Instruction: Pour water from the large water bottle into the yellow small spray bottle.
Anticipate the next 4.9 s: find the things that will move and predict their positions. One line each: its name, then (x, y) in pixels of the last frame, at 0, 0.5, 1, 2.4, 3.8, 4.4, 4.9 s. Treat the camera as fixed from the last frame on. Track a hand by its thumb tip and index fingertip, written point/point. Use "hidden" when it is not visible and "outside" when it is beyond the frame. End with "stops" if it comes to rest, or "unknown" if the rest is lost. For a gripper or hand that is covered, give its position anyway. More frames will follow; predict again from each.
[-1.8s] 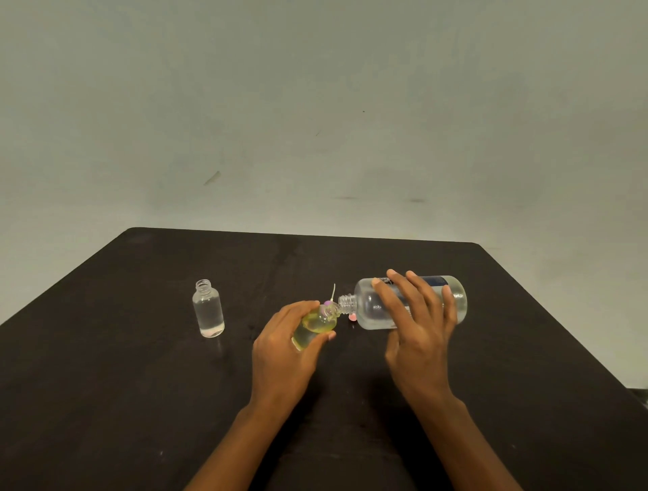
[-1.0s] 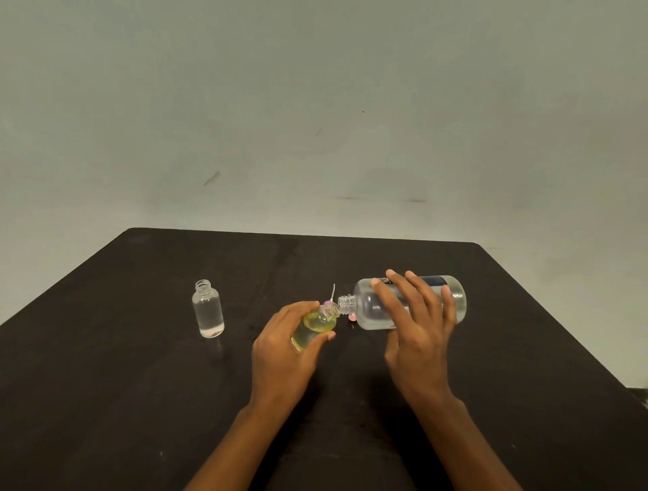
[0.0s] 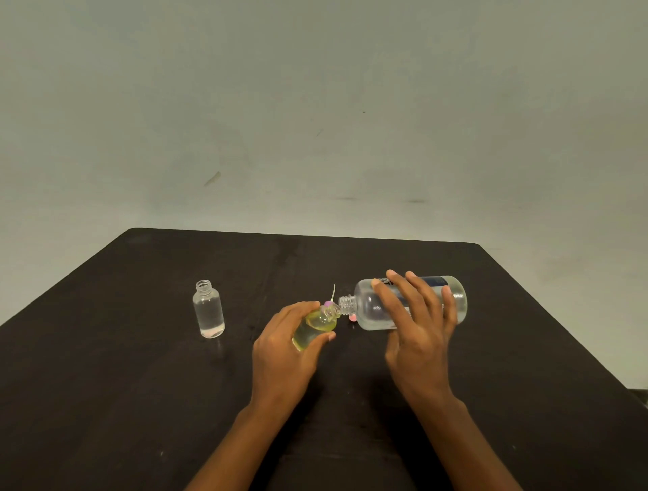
large clear water bottle: (407, 303) (407, 303) (406, 303) (406, 303) (400, 305) (404, 297) (422, 303)
yellow small spray bottle: (315, 327) (315, 327) (314, 327) (314, 327) (313, 326) (291, 314) (264, 311)
left hand: (334, 336)/(322, 304) (332, 337)/(321, 305) (334, 335)/(321, 304) (333, 335)/(321, 304) (333, 333)/(317, 302) (305, 315)/(287, 291) (274, 307)/(256, 290)
right hand: (403, 318)/(384, 276) (403, 317)/(384, 276) (402, 318)/(383, 275) (403, 318)/(383, 275) (392, 328)/(381, 278) (378, 315)/(424, 271) (394, 305)/(444, 273)

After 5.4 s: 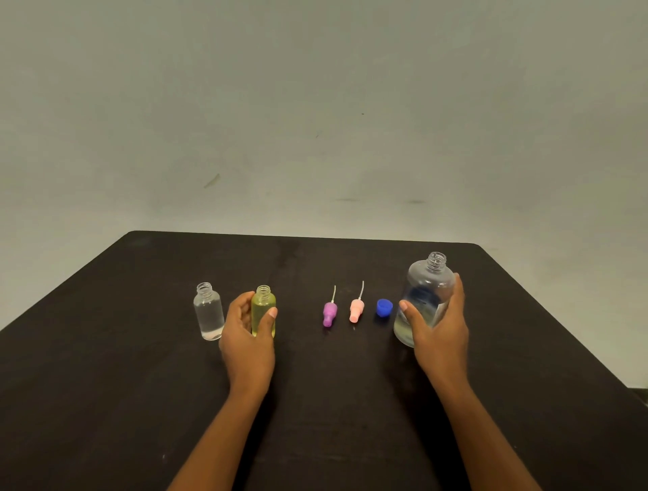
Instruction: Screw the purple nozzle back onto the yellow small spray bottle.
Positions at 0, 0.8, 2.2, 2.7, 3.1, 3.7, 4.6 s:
yellow small spray bottle: (263, 312) (264, 311) (268, 310) (291, 316) (296, 318) (312, 325) (313, 328)
purple spray nozzle: (330, 313) (330, 313) (351, 289) (365, 287) (356, 291) (332, 305) (334, 303)
left hand: (272, 310)/(256, 293) (272, 309)/(256, 291) (281, 312)/(262, 293) (304, 322)/(291, 296) (309, 325)/(297, 296) (325, 333)/(318, 303) (328, 332)/(328, 301)
right hand: (401, 302)/(454, 269) (407, 299)/(447, 269) (369, 280)/(346, 278) (390, 268)/(355, 278) (377, 276)/(349, 279) (344, 292)/(328, 288) (325, 317)/(325, 284)

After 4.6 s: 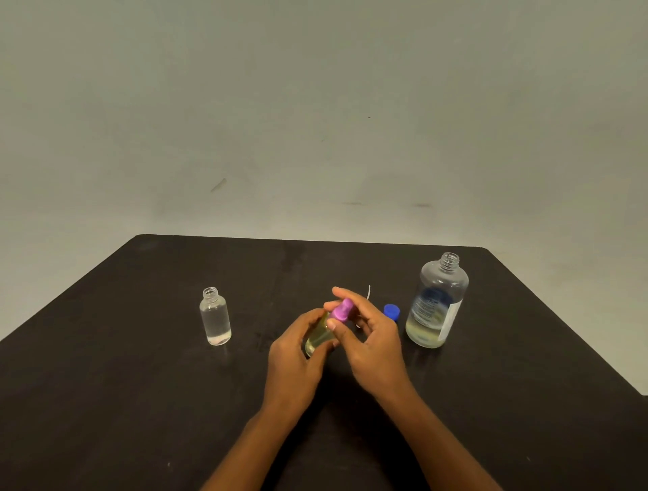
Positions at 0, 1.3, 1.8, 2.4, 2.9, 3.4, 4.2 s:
right hand: (332, 323)/(332, 290) (336, 329)/(340, 277) (325, 325)/(341, 291) (331, 323)/(343, 292) (333, 319)/(331, 294) stops

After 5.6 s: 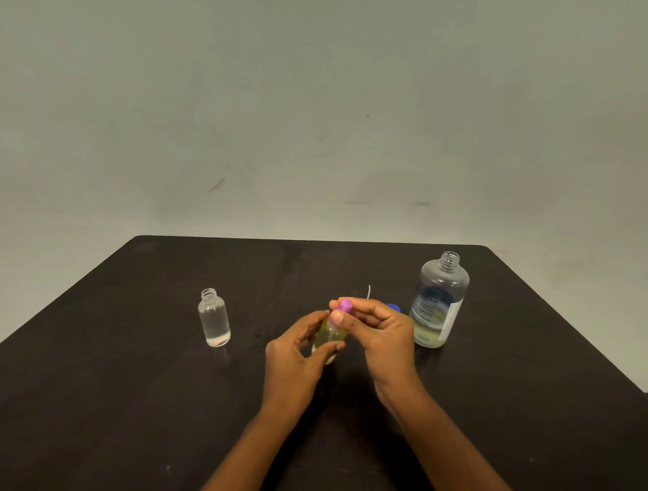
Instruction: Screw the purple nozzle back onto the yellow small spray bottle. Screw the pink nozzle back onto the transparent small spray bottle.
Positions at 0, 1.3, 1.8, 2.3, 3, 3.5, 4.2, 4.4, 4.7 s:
yellow small spray bottle: (328, 339) (328, 338) (326, 337) (305, 319) (293, 306) stops
transparent small spray bottle: (215, 319) (215, 319) (215, 319) (215, 319) (215, 319) (215, 319) (217, 313) (237, 309) (283, 315)
purple spray nozzle: (344, 307) (345, 310) (345, 310) (308, 295) (293, 281) stops
pink spray nozzle: (369, 292) (369, 292) (369, 292) (369, 292) (350, 308) (357, 310) (376, 293) (377, 291) (386, 291)
left hand: (341, 343)/(336, 311) (342, 344)/(337, 310) (338, 343)/(338, 312) (316, 324)/(302, 297) (301, 308)/(282, 287) (288, 304)/(264, 277) (234, 308)/(213, 298) (254, 306)/(233, 290) (303, 319)/(286, 294)
right hand: (334, 317)/(338, 301) (329, 312)/(337, 307) (328, 315)/(332, 304) (360, 316)/(361, 289) (344, 338)/(344, 303) (370, 328)/(356, 302) (378, 297)/(386, 283) (386, 291)/(390, 282) (397, 289)/(404, 278)

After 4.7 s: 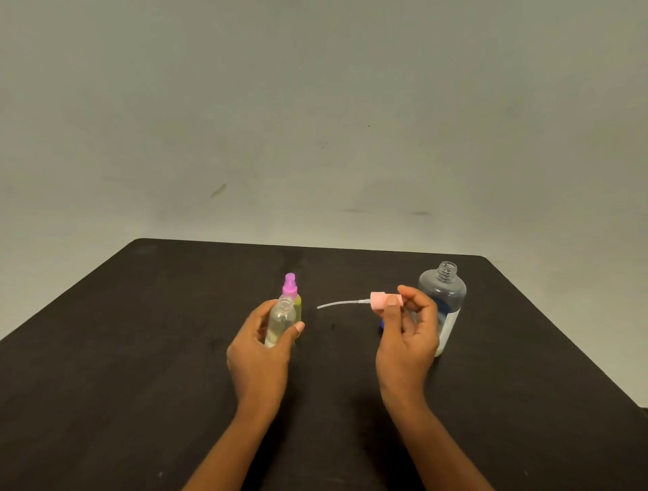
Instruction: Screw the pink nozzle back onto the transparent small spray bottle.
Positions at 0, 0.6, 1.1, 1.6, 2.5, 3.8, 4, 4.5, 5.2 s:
transparent small spray bottle: (280, 322) (311, 339) (316, 345) (320, 351) (319, 346) (321, 349) stops
pink spray nozzle: (383, 301) (379, 300) (334, 321) (340, 322) (333, 319) (335, 322) stops
left hand: (300, 326)/(284, 301) (333, 349)/(321, 317) (340, 346)/(332, 319) (342, 349)/(338, 322) (341, 353)/(330, 318) (345, 357)/(334, 325) stops
right hand: (394, 298)/(401, 287) (389, 296)/(397, 289) (338, 323)/(335, 303) (319, 332)/(347, 290) (330, 319)/(329, 297) (329, 323)/(335, 306) (324, 326)/(338, 304) (333, 324)/(336, 310) (332, 324)/(338, 315)

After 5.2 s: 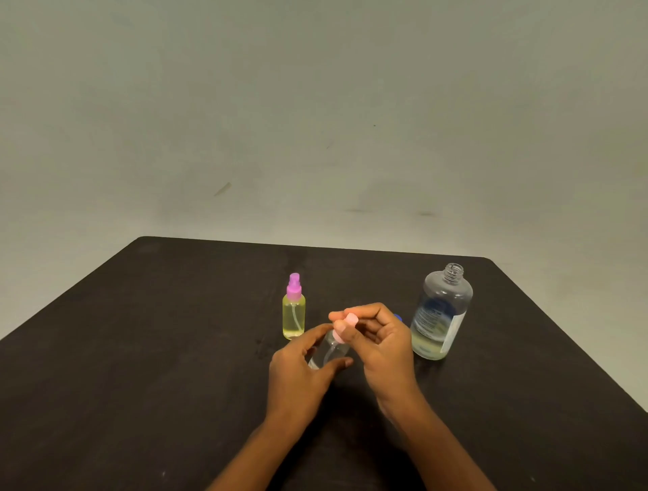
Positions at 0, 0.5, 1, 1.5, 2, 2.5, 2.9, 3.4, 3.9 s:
right hand: (337, 325)/(343, 316) (340, 318)/(339, 313) (344, 313)/(337, 309) (343, 314)/(336, 307) (346, 313)/(337, 304) (337, 319)/(345, 312) (349, 317)/(339, 305) stops

